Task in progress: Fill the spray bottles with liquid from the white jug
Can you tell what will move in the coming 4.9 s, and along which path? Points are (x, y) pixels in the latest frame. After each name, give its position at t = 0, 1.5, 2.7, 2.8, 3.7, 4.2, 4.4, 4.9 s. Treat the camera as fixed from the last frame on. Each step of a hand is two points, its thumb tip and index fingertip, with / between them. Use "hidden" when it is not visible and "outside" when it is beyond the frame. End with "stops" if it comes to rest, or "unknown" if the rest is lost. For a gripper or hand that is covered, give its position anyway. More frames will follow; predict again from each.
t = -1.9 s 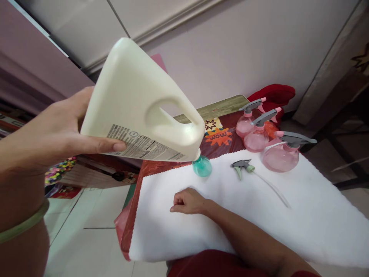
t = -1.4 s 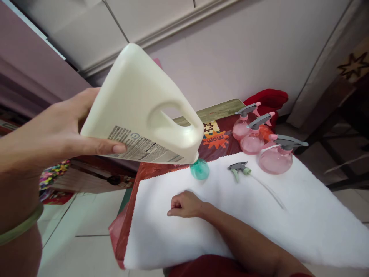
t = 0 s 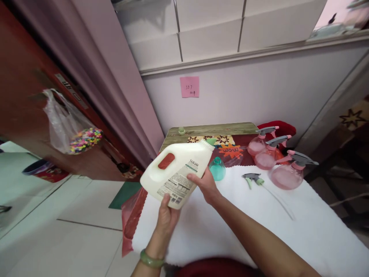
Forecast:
white plastic jug: (176, 173) (167, 163) (156, 174) (156, 179) (152, 179) stops
green translucent spray bottle: (217, 169) (217, 169) (217, 169) (217, 169) (217, 169) (217, 167) (218, 163) (217, 178)
grey and green trigger spray head with tube: (253, 179) (252, 177) (279, 154) (278, 154) (246, 124) (219, 138) (222, 139) (235, 132)
left hand: (169, 191)/(168, 179) (164, 170)/(159, 168) (149, 184)/(144, 179) (151, 191)/(145, 187) (182, 202)/(161, 190) (226, 178)/(211, 161) (226, 174)/(211, 158) (203, 172)/(219, 174)
right hand: (188, 175)/(193, 162) (256, 179)/(259, 179) (273, 158)/(272, 160) (270, 158)/(269, 159) (242, 127)/(240, 126) (217, 143)/(218, 143) (220, 144)/(220, 144) (232, 138)/(223, 140)

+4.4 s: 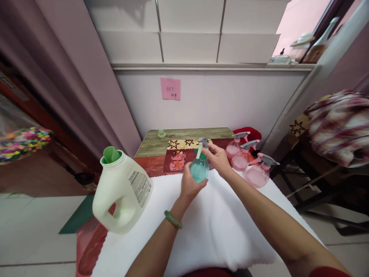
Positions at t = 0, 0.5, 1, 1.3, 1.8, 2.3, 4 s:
green translucent spray bottle: (199, 168) (198, 186) (202, 189) (205, 191) (202, 191) (200, 190) (203, 194)
grey and green trigger spray head with tube: (203, 145) (215, 137) (220, 148) (225, 150) (225, 155) (231, 159) (212, 156)
left hand: (207, 180)/(192, 164) (183, 181)/(200, 180) (186, 181)/(210, 187) (189, 182)/(207, 186) (209, 203)/(195, 192) (180, 187)/(199, 188) (205, 204)/(202, 185)
right hand: (201, 150)/(201, 149) (212, 143)/(204, 146) (218, 153)/(208, 153) (224, 154)/(213, 155) (222, 158)/(212, 159) (226, 162)/(215, 160) (214, 162)/(202, 165)

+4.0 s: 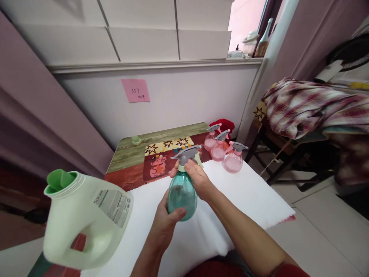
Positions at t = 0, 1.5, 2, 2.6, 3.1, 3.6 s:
green translucent spray bottle: (182, 197) (214, 167) stops
grey and green trigger spray head with tube: (187, 155) (221, 139) stops
left hand: (184, 207)/(182, 188) (196, 205)/(189, 190) (196, 202)/(191, 187) (195, 204)/(185, 188) (179, 216)/(171, 198) (179, 218)/(171, 201)
right hand: (185, 163)/(175, 167) (210, 175)/(222, 162) (246, 179)/(248, 170) (250, 181)/(257, 172) (236, 195)/(245, 181) unknown

